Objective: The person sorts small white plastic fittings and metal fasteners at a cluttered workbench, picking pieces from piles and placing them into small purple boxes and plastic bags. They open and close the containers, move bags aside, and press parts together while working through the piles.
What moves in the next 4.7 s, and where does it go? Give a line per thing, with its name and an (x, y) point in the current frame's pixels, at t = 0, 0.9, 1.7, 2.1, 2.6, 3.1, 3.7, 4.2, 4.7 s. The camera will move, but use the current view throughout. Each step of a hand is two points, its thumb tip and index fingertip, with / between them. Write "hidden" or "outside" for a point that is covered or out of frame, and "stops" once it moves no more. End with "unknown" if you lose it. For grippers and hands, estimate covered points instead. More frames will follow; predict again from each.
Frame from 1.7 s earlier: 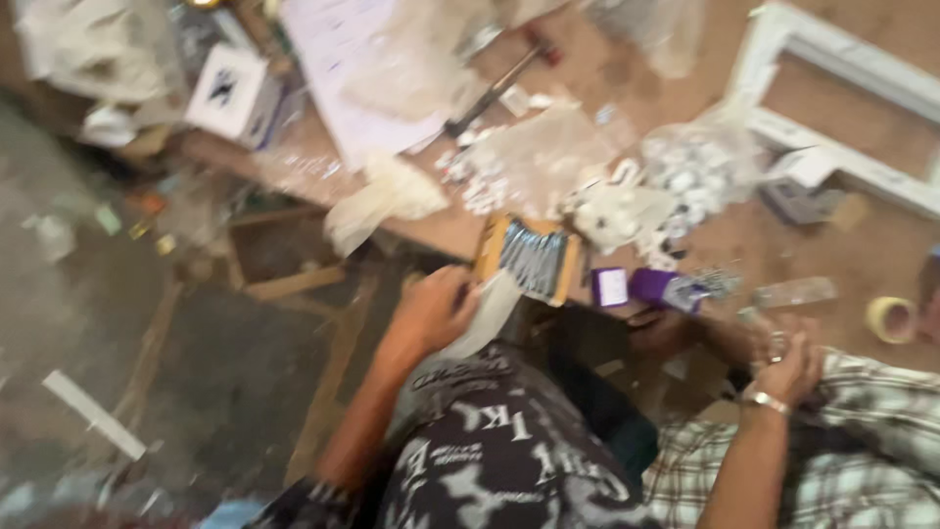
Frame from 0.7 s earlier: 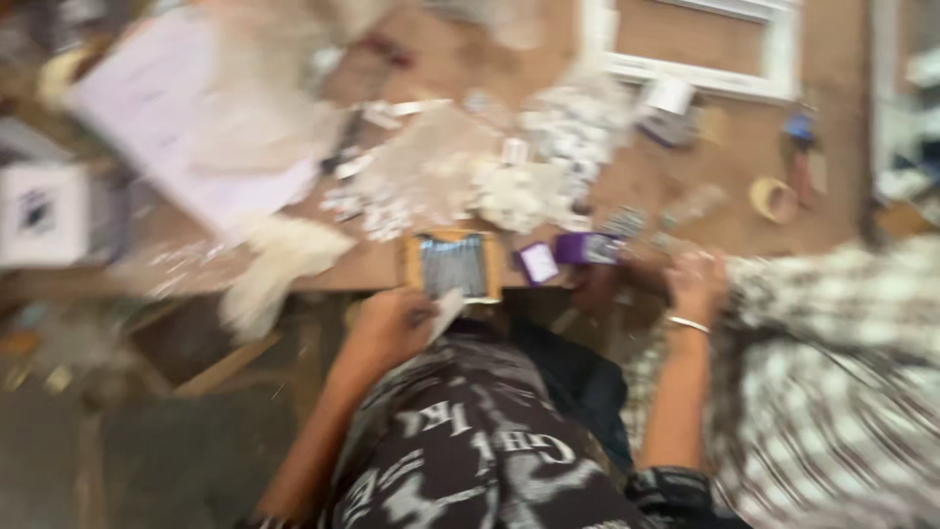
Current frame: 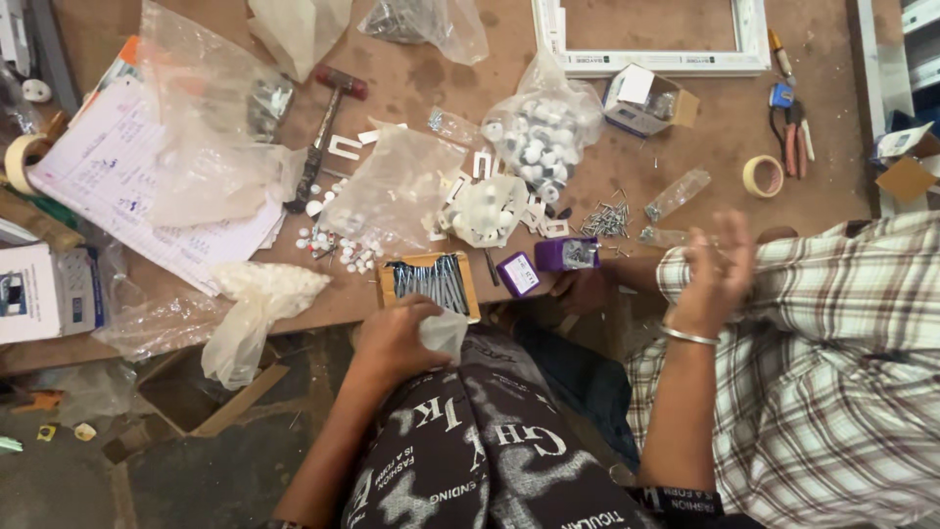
small translucent plastic bag: (444, 335) (450, 338) (462, 347) (458, 302) (448, 299) (477, 271) (460, 267) (478, 244) (485, 229)
left hand: (446, 360)/(439, 313) (455, 372)/(441, 306) (467, 384)/(461, 304) (467, 344)/(446, 269) (423, 344)/(435, 290) (459, 322)/(468, 267) (454, 322)/(456, 265) (472, 299)/(481, 233) (494, 290)/(501, 226)
right hand: (702, 243)/(743, 218) (763, 248)/(749, 249) (704, 243)/(702, 235) (509, 318)/(521, 278) (499, 323)/(499, 312) (619, 228)/(675, 213) (658, 230)/(665, 201) (573, 280)/(551, 275) (514, 287)/(524, 238)

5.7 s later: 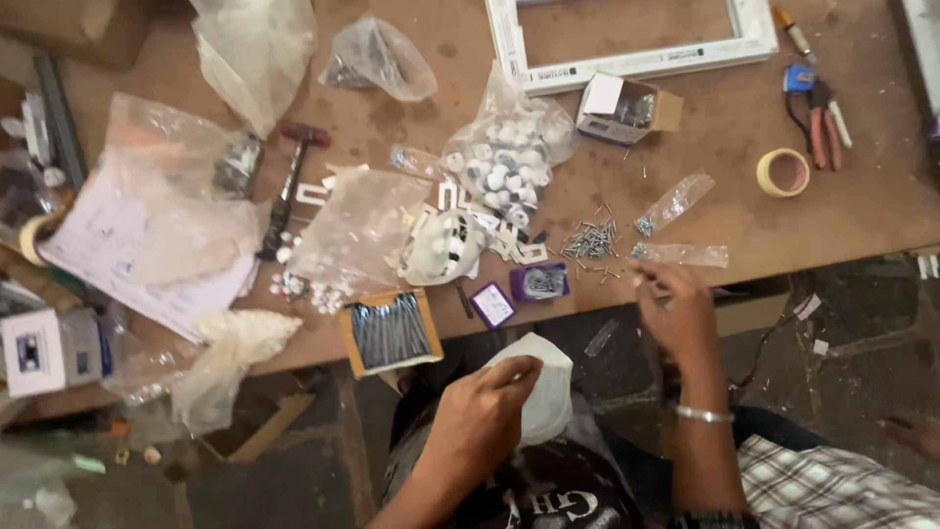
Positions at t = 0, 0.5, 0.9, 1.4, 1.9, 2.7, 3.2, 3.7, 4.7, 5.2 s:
small translucent plastic bag: (538, 385) (551, 343) (565, 359) (564, 346) (568, 322) (592, 319) (592, 323) (592, 318) (574, 324) (585, 334)
bunch of loose silver screws: (590, 240) (590, 240) (590, 240) (590, 240) (590, 240) (589, 240) (589, 240) (618, 203) (595, 231) hidden
left hand: (511, 396)/(533, 370) (556, 363)/(560, 346) (540, 358)/(551, 343) (562, 348)/(558, 331) (571, 327)/(554, 314) (582, 332)/(569, 318) (576, 331)/(562, 319) (578, 321)/(565, 309) (578, 335)/(567, 324) (580, 358)/(564, 341)
right hand: (633, 280)/(632, 266) (589, 379)/(575, 360) (576, 379)/(570, 357) (578, 363)/(574, 356) (574, 341)/(566, 328) (570, 249)/(562, 238) (557, 245)/(568, 240) (594, 163)/(613, 180) (577, 319)/(570, 320) (562, 239)/(562, 195)

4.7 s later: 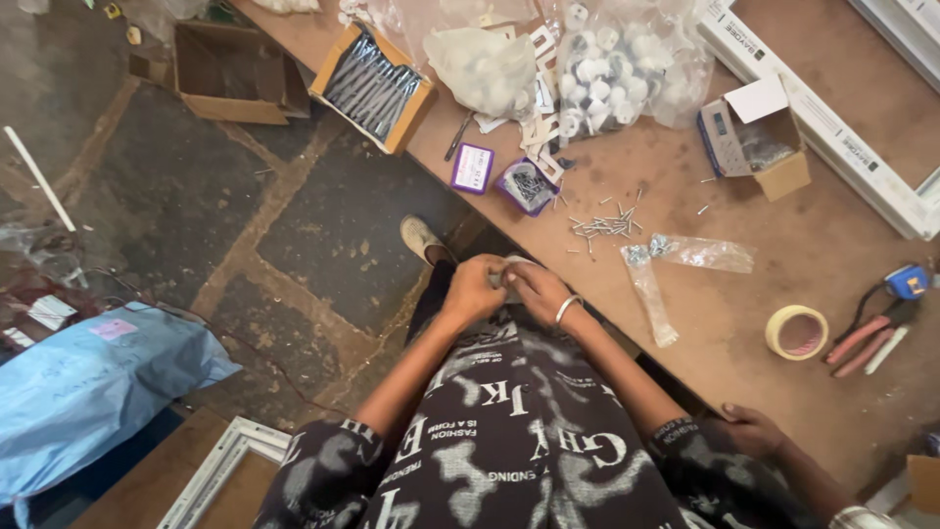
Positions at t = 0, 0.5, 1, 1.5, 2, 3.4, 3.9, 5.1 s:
small translucent plastic bag: (510, 275) (510, 293) (504, 288) (513, 294) (507, 296) (499, 282) (503, 278) (491, 286)
bunch of loose silver screws: (605, 225) hidden hidden hidden hidden (517, 291) (594, 223) hidden
left hand: (503, 284)/(505, 270) (487, 303)/(490, 281) (484, 301)/(485, 281) (488, 302)/(493, 282) (484, 304)/(489, 286) (501, 296)/(497, 272) (497, 293)/(491, 268) (482, 304)/(476, 277)
right hand: (515, 271)/(510, 268) (576, 204)/(616, 172) (546, 196)/(553, 184) (538, 214)/(551, 187) (552, 209)/(564, 213) (523, 259)/(516, 266) (534, 262)/(533, 250) (547, 228)/(558, 220)

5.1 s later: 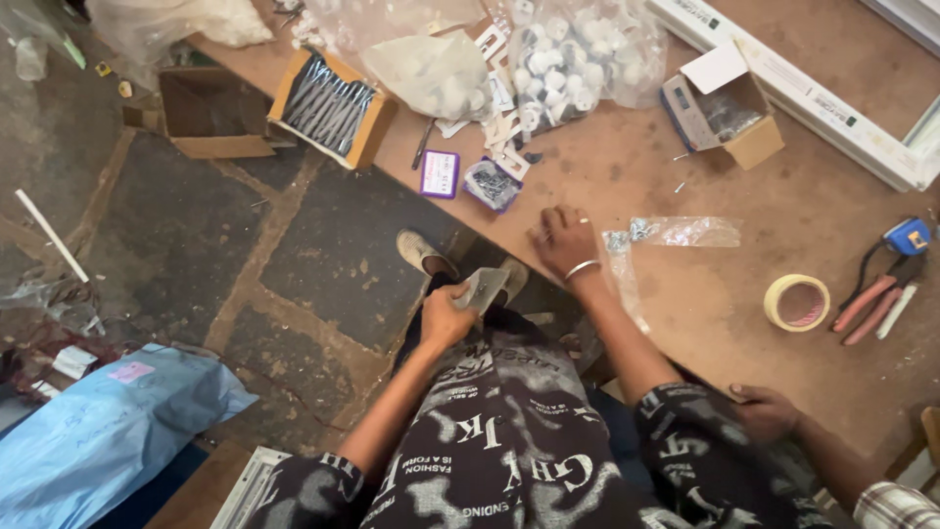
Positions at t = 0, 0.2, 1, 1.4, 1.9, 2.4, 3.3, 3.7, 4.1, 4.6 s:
small translucent plastic bag: (482, 288) (487, 290) (497, 283) (489, 280) (501, 279) (508, 270) (507, 265) (509, 272) (500, 281) (500, 279)
bunch of loose silver screws: hidden hidden (581, 219) (507, 290) hidden hidden hidden hidden hidden hidden
left hand: (475, 307)/(467, 281) (480, 306)/(471, 282) (484, 301)/(480, 277) (493, 300)/(490, 277) (496, 297)/(489, 271) (507, 284)/(503, 257) (509, 276)/(501, 249) (514, 287)/(504, 257) (508, 298)/(498, 271) (499, 297)/(490, 267)
right hand: (528, 223)/(538, 214) (521, 223)/(535, 227) (588, 161)/(577, 189) (501, 261)/(489, 265) (555, 235)/(568, 212) (542, 237)/(533, 209) (553, 254)/(549, 240) (561, 218)/(568, 212) (511, 265)/(511, 262) (545, 262)/(558, 264)

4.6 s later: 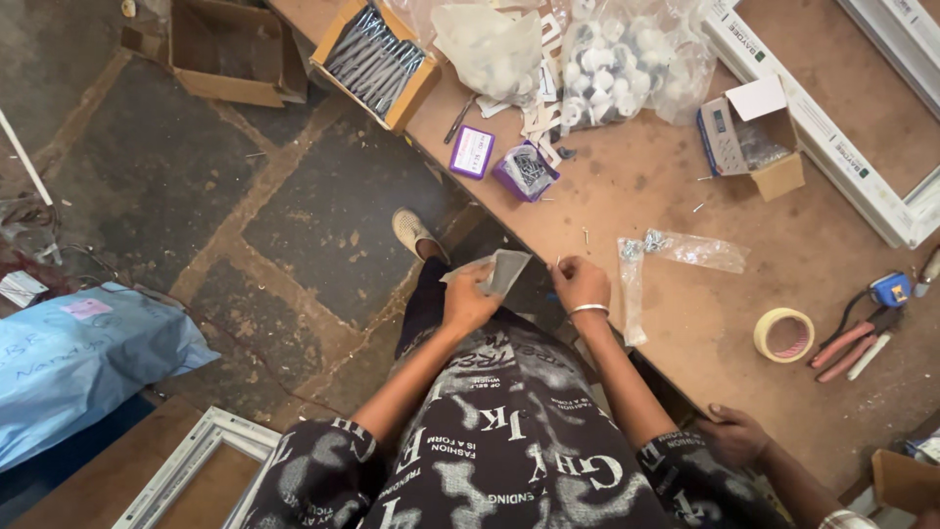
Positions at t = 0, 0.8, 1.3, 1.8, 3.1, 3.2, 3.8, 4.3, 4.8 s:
small translucent plastic bag: (502, 272) (502, 270) (504, 268) (458, 247) (447, 237) (449, 247) (464, 286) (611, 236) (599, 235)
left hand: (500, 290)/(494, 259) (495, 288)/(492, 259) (491, 280)/(493, 250) (446, 259)/(452, 233) (435, 254)/(444, 224) (432, 267)/(444, 237) (453, 297)/(470, 272) (592, 224)/(615, 208) (482, 240)/(492, 223)
right hand: (549, 262)/(561, 266) (604, 219)/(611, 224) (613, 219)/(622, 219) (614, 198)/(626, 200) (519, 221)/(528, 217) (481, 251)/(489, 246) (472, 324)/(489, 315) (600, 262)/(616, 271) (583, 278)/(591, 271)

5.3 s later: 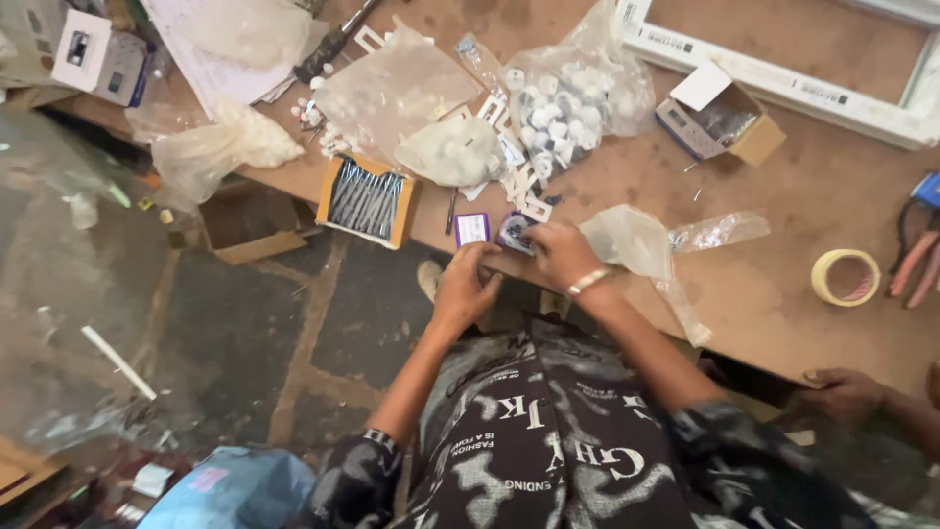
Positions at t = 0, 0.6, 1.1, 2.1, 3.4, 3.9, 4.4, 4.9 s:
small translucent plastic bag: (626, 240) (626, 240) (626, 240) (626, 240) (626, 240) (626, 240) (600, 238) (590, 233)
open purple box of screws: (519, 232) (531, 228) (501, 272) (503, 293) (496, 303) (510, 295) (539, 284) (529, 279)
handful of silver screws: hidden hidden hidden hidden (630, 288) (633, 247) (615, 246) (594, 251)
left hand: (496, 276)/(495, 250) (489, 268)/(488, 236) (493, 251)/(523, 245) (501, 281)/(489, 257) (474, 267)/(515, 285) (501, 263)/(527, 280) (533, 242)/(544, 261) (523, 241)/(539, 261)
right hand: (540, 244)/(529, 236) (534, 245)/(545, 246) (557, 261)/(549, 268) (562, 263)/(539, 263) (630, 241)/(627, 272) (618, 219)/(623, 241) (592, 243)/(599, 249) (596, 223)/(585, 239)

